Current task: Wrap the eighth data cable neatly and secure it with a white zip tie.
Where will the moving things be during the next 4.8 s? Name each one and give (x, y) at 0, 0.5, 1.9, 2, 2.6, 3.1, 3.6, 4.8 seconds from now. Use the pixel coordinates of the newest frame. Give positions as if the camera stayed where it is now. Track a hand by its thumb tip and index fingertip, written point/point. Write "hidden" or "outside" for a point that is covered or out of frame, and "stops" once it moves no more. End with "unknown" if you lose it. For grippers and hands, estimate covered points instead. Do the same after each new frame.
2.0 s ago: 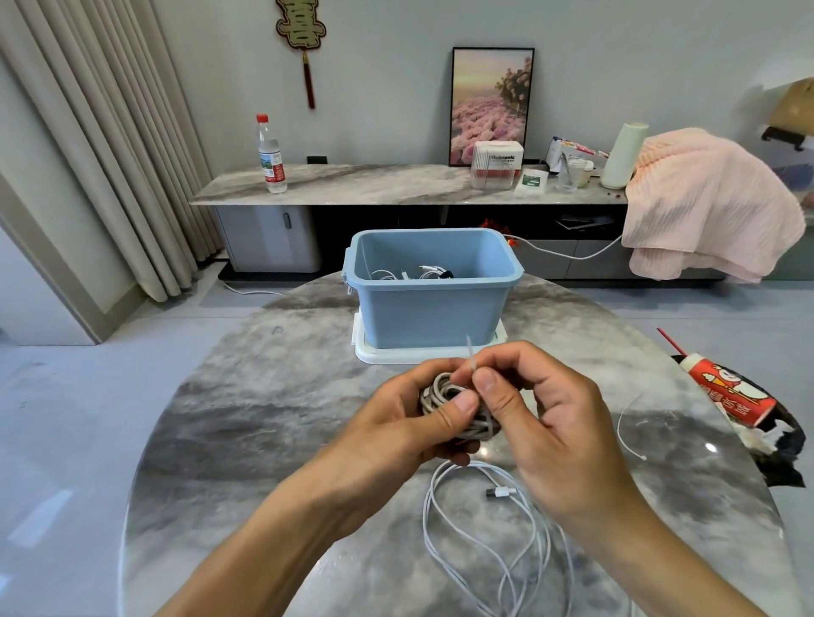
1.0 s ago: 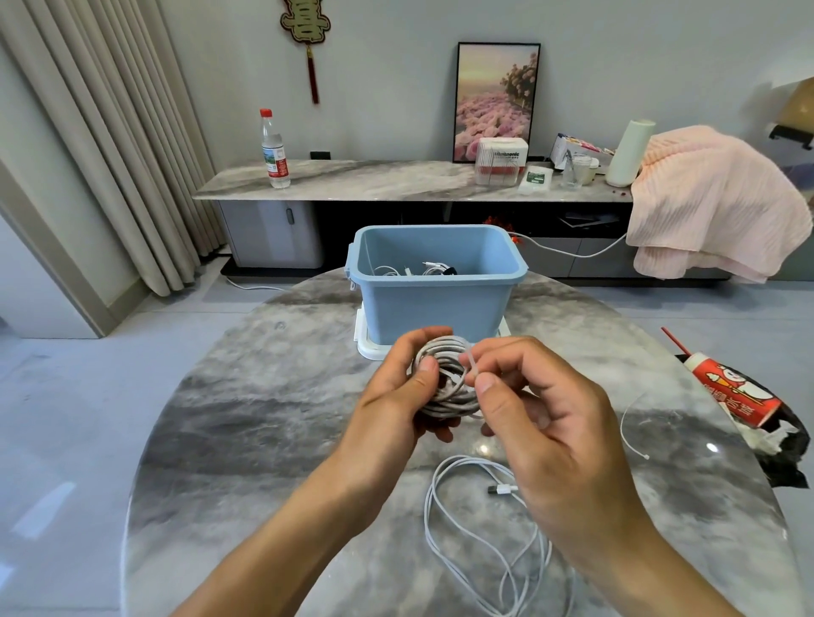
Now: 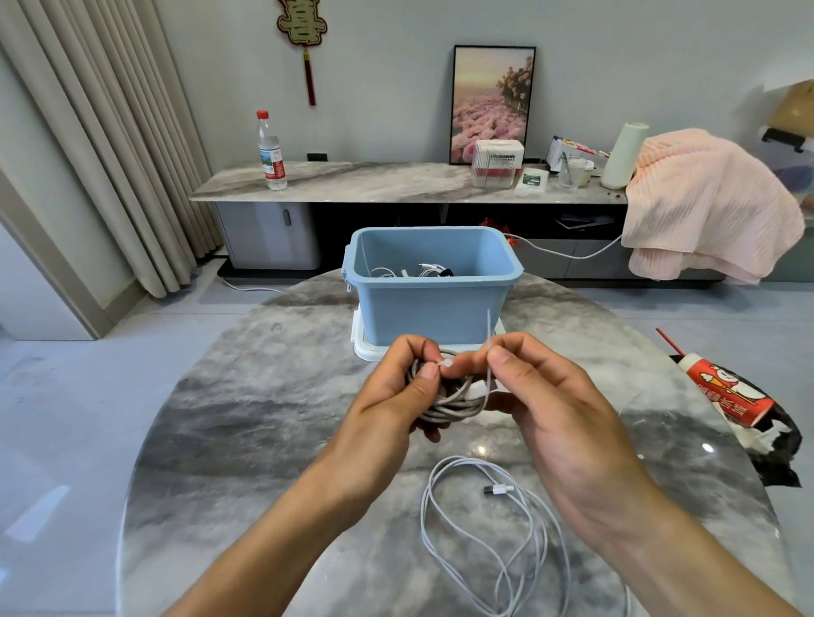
white zip tie: (488, 356) (444, 370) (448, 369) (448, 369) (449, 369) (450, 365) (440, 365) (437, 363)
right hand: (492, 353)/(471, 376) (456, 383)/(448, 402) (458, 382)/(444, 403) (457, 381)/(446, 407) (454, 377)/(439, 395) (453, 373)/(445, 390) (457, 377)/(443, 401) (457, 377)/(440, 398)

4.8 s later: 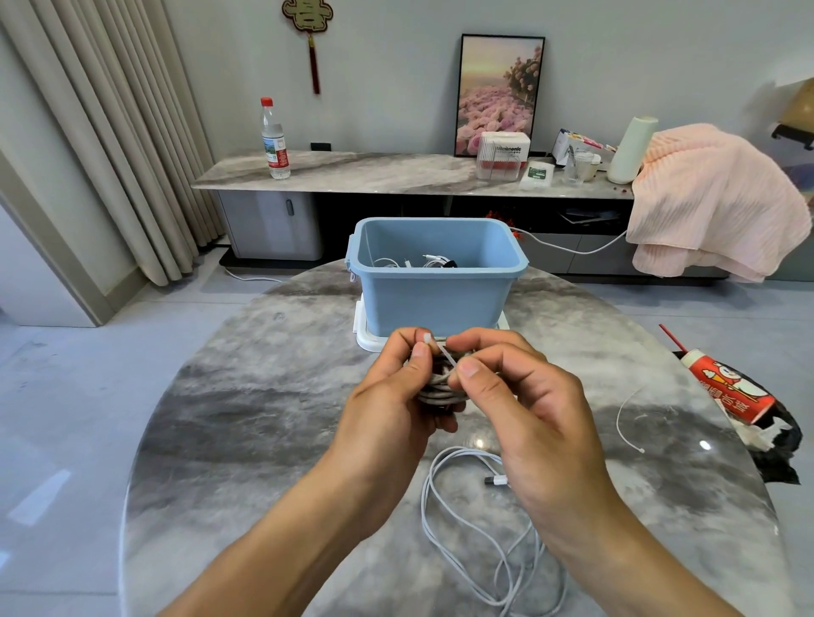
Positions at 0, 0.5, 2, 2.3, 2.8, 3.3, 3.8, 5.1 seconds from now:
coiled grey data cable: (440, 384) (443, 386) (448, 382) (447, 382) (442, 380) (445, 382) (460, 397) (456, 409)
white zip tie: (443, 351) (443, 352) (452, 351) (450, 352) (444, 353) (446, 362) (457, 367) (451, 366)
left hand: (434, 345)/(448, 361) (433, 347)/(448, 353) (445, 354)/(444, 361) (438, 352)/(446, 364) (430, 345)/(435, 363) (435, 354)/(438, 369) (441, 362)/(446, 376) (456, 364)/(459, 388)
right hand: (464, 366)/(446, 386) (461, 363)/(444, 383) (467, 362)/(449, 381) (465, 363)/(450, 381) (462, 363)/(447, 380) (461, 368)/(456, 391) (475, 375)/(476, 405) (448, 385)/(445, 361)

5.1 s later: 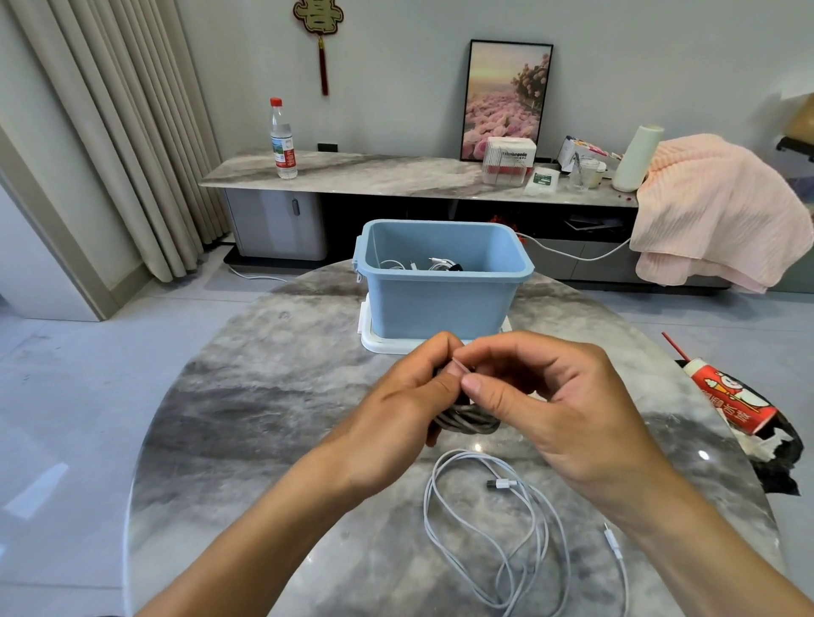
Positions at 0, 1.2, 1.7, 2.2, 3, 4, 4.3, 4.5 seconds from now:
coiled grey data cable: (466, 411) (474, 402) (497, 404) (502, 409) (468, 388) (480, 398) (474, 396) (472, 403)
white zip tie: (462, 368) (494, 387) (521, 374) (518, 363) (510, 349) stops
left hand: (467, 366)/(469, 390) (486, 397)/(502, 384) (501, 399)/(496, 403) (510, 401)/(485, 407) (474, 363)/(463, 383) (494, 431)/(475, 397) (498, 425)/(480, 389) (505, 416)/(494, 388)
right hand: (458, 386)/(457, 363) (480, 369)/(490, 374) (533, 320)/(540, 323) (535, 320)/(542, 324) (496, 359)/(491, 356) (492, 365)/(488, 360) (491, 355)/(487, 360) (485, 357)/(486, 359)

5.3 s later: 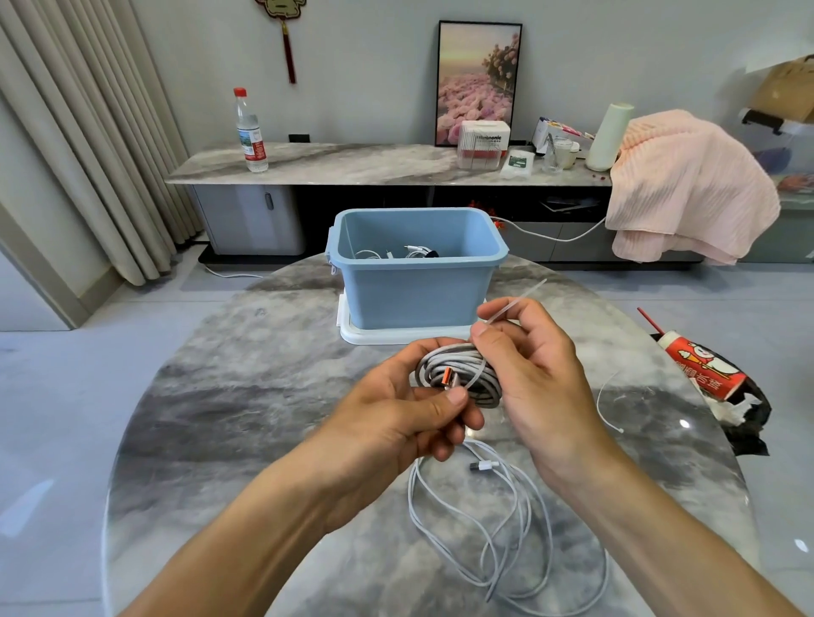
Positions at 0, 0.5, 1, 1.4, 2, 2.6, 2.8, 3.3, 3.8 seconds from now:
coiled grey data cable: (457, 374) (458, 393) (465, 396) (457, 416) (450, 407) (458, 414) (458, 411) (468, 397) (464, 403)
white zip tie: (496, 317) (496, 322) (501, 344) (489, 334) (491, 321) (501, 319) (501, 320) (525, 320) (520, 327)
left hand: (476, 399)/(477, 357) (479, 390)/(474, 389) (474, 392)/(471, 348) (471, 396)/(472, 386) (445, 344)/(433, 335) (478, 420)/(502, 358) (486, 416)/(480, 366) (472, 405)/(465, 349) (462, 418)/(490, 366)
right hand: (475, 323)/(476, 320) (474, 338)/(470, 328) (477, 352)/(473, 338) (464, 364)/(455, 340) (467, 348)/(463, 331) (475, 348)/(473, 330) (479, 341)/(477, 323) (508, 332)/(511, 317) (505, 337)/(506, 324)

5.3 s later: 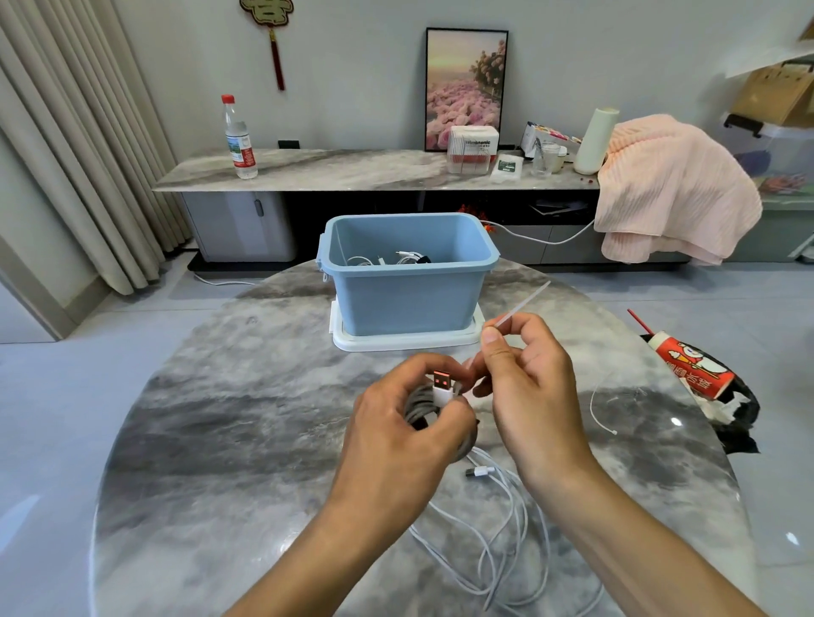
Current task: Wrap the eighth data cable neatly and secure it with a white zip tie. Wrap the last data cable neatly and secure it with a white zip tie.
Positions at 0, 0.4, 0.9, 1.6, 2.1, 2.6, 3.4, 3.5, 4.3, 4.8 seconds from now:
coiled grey data cable: (438, 410) (440, 417) (444, 415) (425, 385) (424, 387) (442, 249) hidden hidden hidden hidden
white zip tie: (505, 319) (504, 319) (507, 327) (453, 342) hidden hidden hidden hidden hidden hidden
long white data cable: (487, 534) (487, 534) (487, 534) (487, 534) (487, 534) (487, 534) (487, 534) (489, 541) (503, 428) (439, 412)
left hand: (475, 405)/(477, 389) (458, 376)/(455, 391) (488, 408)/(467, 392) (472, 402)/(447, 373) (398, 345)/(424, 360) (367, 326)/(394, 342) (427, 414)/(424, 417) (436, 459)/(428, 446) (468, 404)/(463, 424) (391, 340)/(404, 369)
right hand: (489, 327)/(487, 335) (494, 319)/(489, 328) (501, 320)/(501, 330) (475, 330)/(473, 296) (440, 350)/(418, 382) (454, 246)/(443, 252) (498, 472)/(512, 462) (498, 484)/(508, 476) (483, 355)/(486, 365) (520, 361)/(527, 359)

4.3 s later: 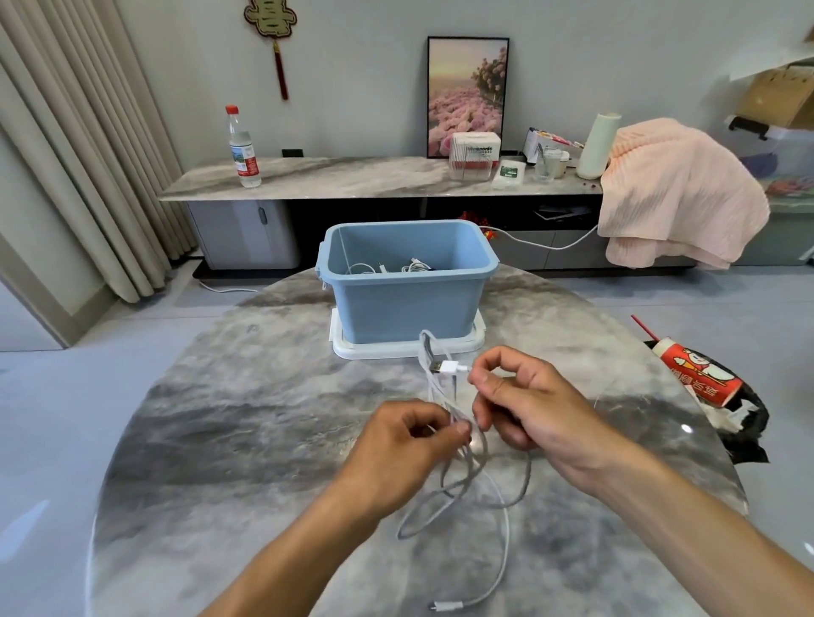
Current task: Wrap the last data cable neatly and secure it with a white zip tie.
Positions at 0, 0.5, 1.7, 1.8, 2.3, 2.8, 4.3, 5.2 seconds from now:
long white data cable: (462, 458) (406, 437) (410, 373) (395, 373) (367, 389) (393, 407) (460, 377) (430, 333)
left hand: (462, 416)/(457, 435) (385, 350)/(397, 379) (329, 319)/(337, 345) (344, 352)/(343, 384) (388, 362)/(390, 381) (445, 418)/(417, 421) (297, 363)/(289, 335) (395, 314)/(374, 366)
right hand: (477, 365)/(480, 375) (517, 370)/(525, 368) (468, 392)/(472, 344) (447, 393)/(452, 348) (410, 403)/(391, 426) (429, 391)/(426, 382) (558, 321)/(573, 323) (580, 330)/(593, 322)

